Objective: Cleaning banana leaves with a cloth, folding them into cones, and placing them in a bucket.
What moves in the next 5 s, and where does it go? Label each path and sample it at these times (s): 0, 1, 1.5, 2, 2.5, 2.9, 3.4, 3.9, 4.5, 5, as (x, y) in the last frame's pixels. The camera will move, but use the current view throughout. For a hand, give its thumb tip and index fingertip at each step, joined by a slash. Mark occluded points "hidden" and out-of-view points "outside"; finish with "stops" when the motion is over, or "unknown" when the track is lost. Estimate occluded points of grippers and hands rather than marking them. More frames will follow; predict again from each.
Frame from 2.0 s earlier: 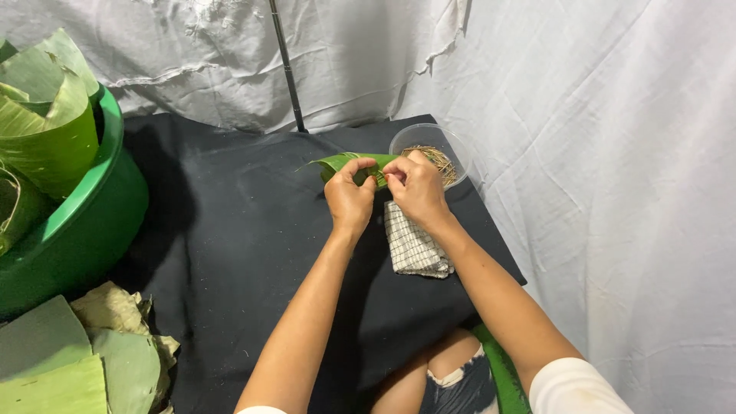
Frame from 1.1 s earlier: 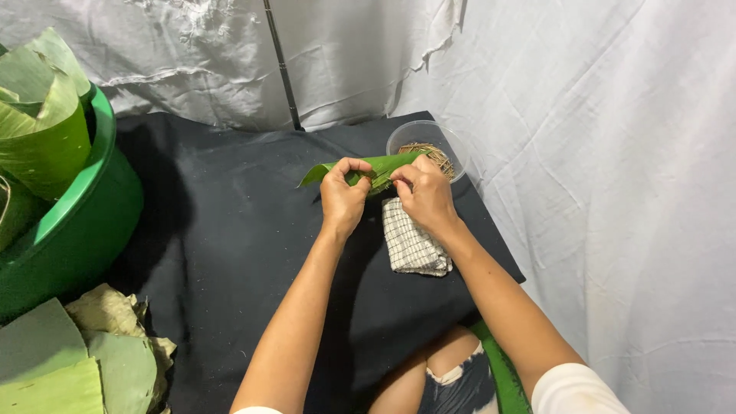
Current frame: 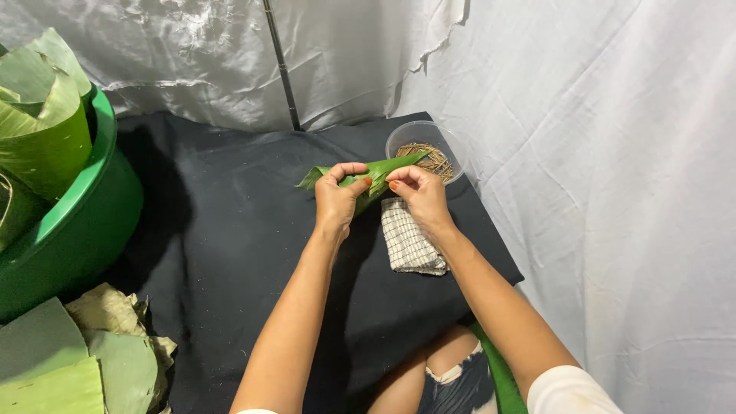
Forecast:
pinned green banana leaf cone: (368, 176) (370, 176) (363, 181) (351, 188) (332, 203) (309, 222) (290, 255) (286, 270) (278, 289) (264, 258)
left hand: (369, 182)/(364, 168) (381, 186)/(376, 169) (382, 197)/(371, 169) (352, 195)/(342, 155) (331, 213)/(278, 161) (304, 239)/(272, 196) (281, 283)/(277, 267) (254, 284)/(250, 267) (239, 326)/(219, 324) (213, 285)/(183, 250)
right hand: (389, 186)/(388, 178) (386, 185)/(390, 178) (385, 191)/(393, 184) (408, 194)/(407, 179) (396, 214)/(397, 203) (379, 244)/(381, 227) (363, 279)/(366, 255) (353, 298)/(359, 270) (367, 275)/(362, 260) (343, 270)/(339, 252)

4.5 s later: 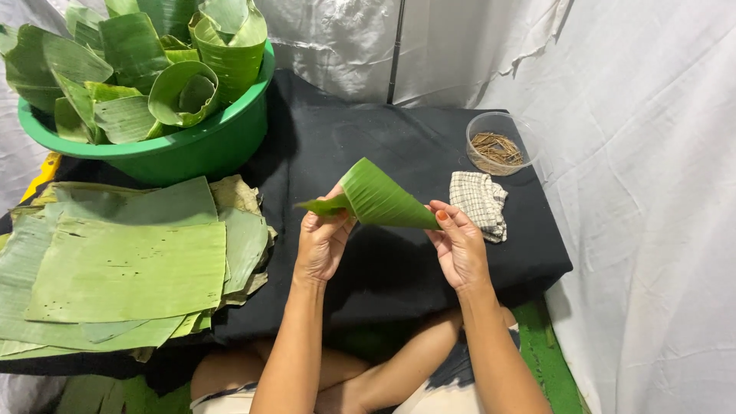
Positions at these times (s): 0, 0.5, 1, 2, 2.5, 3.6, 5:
pinned green banana leaf cone: (374, 199) (360, 182) (338, 167) (313, 178) (304, 148) (337, 161) (283, 84)
left hand: (347, 211)/(337, 203) (325, 190)/(307, 163) (324, 177)/(307, 156) (308, 191)/(296, 163) (348, 194)/(297, 141) (350, 188)/(350, 145) (226, 147)/(198, 86)
right hand: (439, 210)/(434, 201) (418, 205)/(416, 195) (393, 186)/(402, 160) (384, 172)/(385, 157) (366, 184)/(361, 177) (377, 164)/(375, 163) (357, 81)/(337, 75)

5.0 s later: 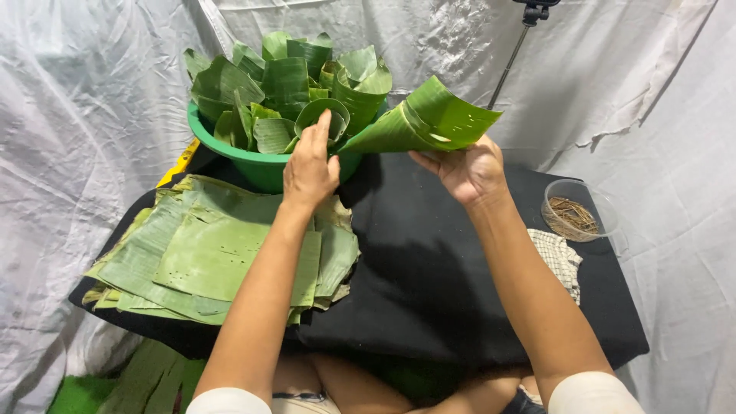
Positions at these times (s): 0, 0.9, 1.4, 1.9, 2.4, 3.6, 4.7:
pinned green banana leaf cone: (423, 122) (329, 110) (321, 115) (321, 115) (321, 115) hidden hidden
left hand: (331, 162)/(327, 110) (253, 146)/(237, 111) (232, 149)/(240, 152) (225, 150)/(212, 116) (284, 154)/(219, 154) (306, 154)/(313, 122) (287, 144)/(290, 133)
right hand: (462, 125)/(443, 117) (358, 103)/(361, 88) (375, 118)/(371, 107) (381, 113)/(378, 91) (372, 122)/(377, 116) (355, 127)/(358, 128) (343, 141)/(333, 141)

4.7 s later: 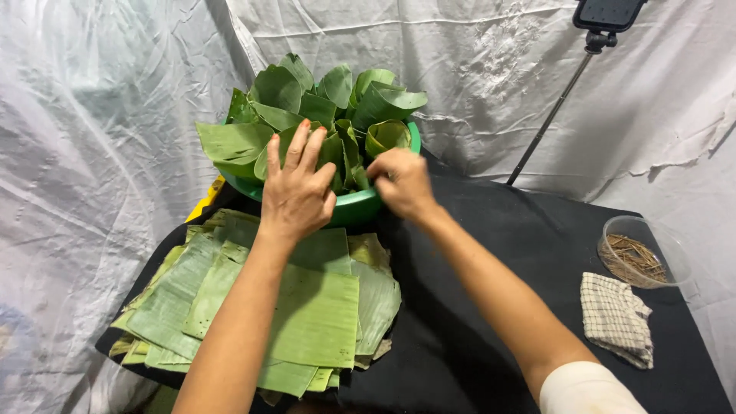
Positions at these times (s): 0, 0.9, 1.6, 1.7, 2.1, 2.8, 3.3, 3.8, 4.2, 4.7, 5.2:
large dark green banana leaf cone: hidden hidden hidden hidden (399, 106) (355, 86) (399, 88) (426, 78) (432, 90) (371, 120) (343, 147)
yellowish green banana leaf cone: (389, 138) (379, 134) (387, 118) (386, 122) (379, 145) stops
left hand: (323, 185)/(326, 173) (303, 180)/(299, 154) (299, 169)/(286, 168) (298, 171)/(285, 167) (294, 174)/(283, 170) (286, 166)/(305, 132) (365, 158)/(361, 165) (353, 143)/(353, 145) (339, 107)/(344, 108) (333, 131)/(341, 132) (328, 115)/(330, 120)
right hand: (380, 176)/(370, 177) (367, 183)/(359, 174) (381, 156)/(361, 138) (383, 154)/(365, 141) (452, 115)/(427, 77) (367, 164)/(362, 120) (367, 153)/(386, 110) (379, 136)/(406, 100) (377, 146)/(404, 113) (369, 169)/(379, 110) (376, 122)/(356, 124)

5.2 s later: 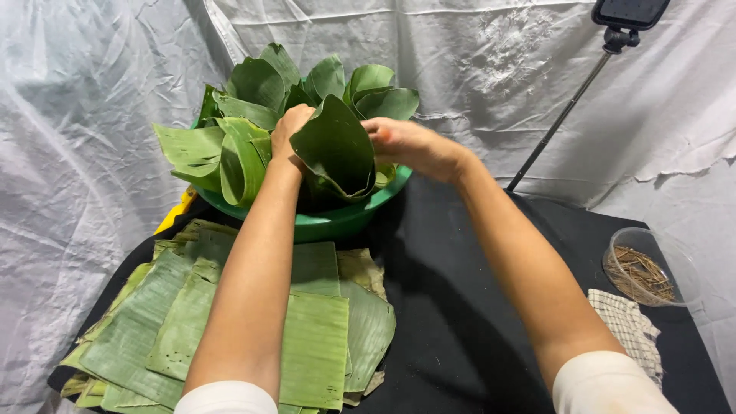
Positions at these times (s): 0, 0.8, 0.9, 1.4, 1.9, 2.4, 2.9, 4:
green plastic basin: (302, 181) (302, 181) (302, 181) (302, 181) (302, 181) (302, 181) (308, 182) (320, 178)
large dark green banana leaf cone: (337, 155) (333, 157) (324, 160) (336, 153) (354, 154) (270, 152) stops
yellowish green banana leaf cone: (385, 170) (385, 156) (386, 154) (389, 149) (391, 144) (340, 178) stops
left hand: (320, 117)/(322, 122) (337, 80)/(339, 90) (332, 84)/(340, 128) (293, 137)/(294, 141) (325, 138)/(334, 130) (314, 165)/(287, 104) (221, 177)/(216, 191) (235, 184)/(221, 171)
right hand: (377, 130)/(352, 129) (395, 158)/(394, 153) (407, 143)/(405, 133) (379, 178)/(376, 164) (405, 144)/(390, 131) (433, 133)/(427, 125) (410, 161)/(412, 156) (371, 217)/(383, 208)

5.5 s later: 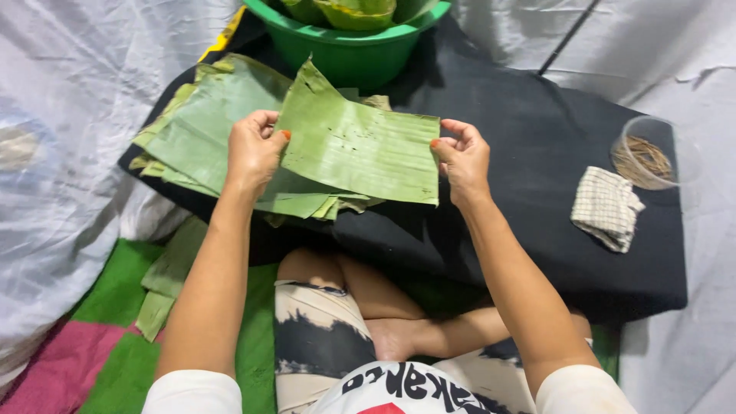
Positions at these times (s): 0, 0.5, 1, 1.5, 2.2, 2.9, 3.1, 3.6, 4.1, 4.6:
flat light green banana leaf with small holes: (359, 144) (489, 148) (509, 157) (507, 155) (511, 161) (511, 161) (509, 161) (512, 160) (502, 159) (509, 159)
white checkered cloth: (606, 208) (606, 208) (606, 208) (591, 190) (478, 147) (471, 137) (505, 142) (481, 143) (554, 163) (514, 142)
left hand: (285, 137)/(287, 121) (420, 138)/(430, 122) (440, 150)/(445, 135) (436, 151)/(444, 136) (441, 157)/(447, 147) stops
right hand: (432, 142)/(446, 121) (554, 146)/(567, 133) (576, 158)/(582, 143) (579, 208)/(586, 169) (476, 174)/(459, 147) (475, 159)/(457, 137) (514, 163)/(493, 144) (482, 164)/(462, 150) (556, 184)/(545, 163) (523, 164)/(502, 145)

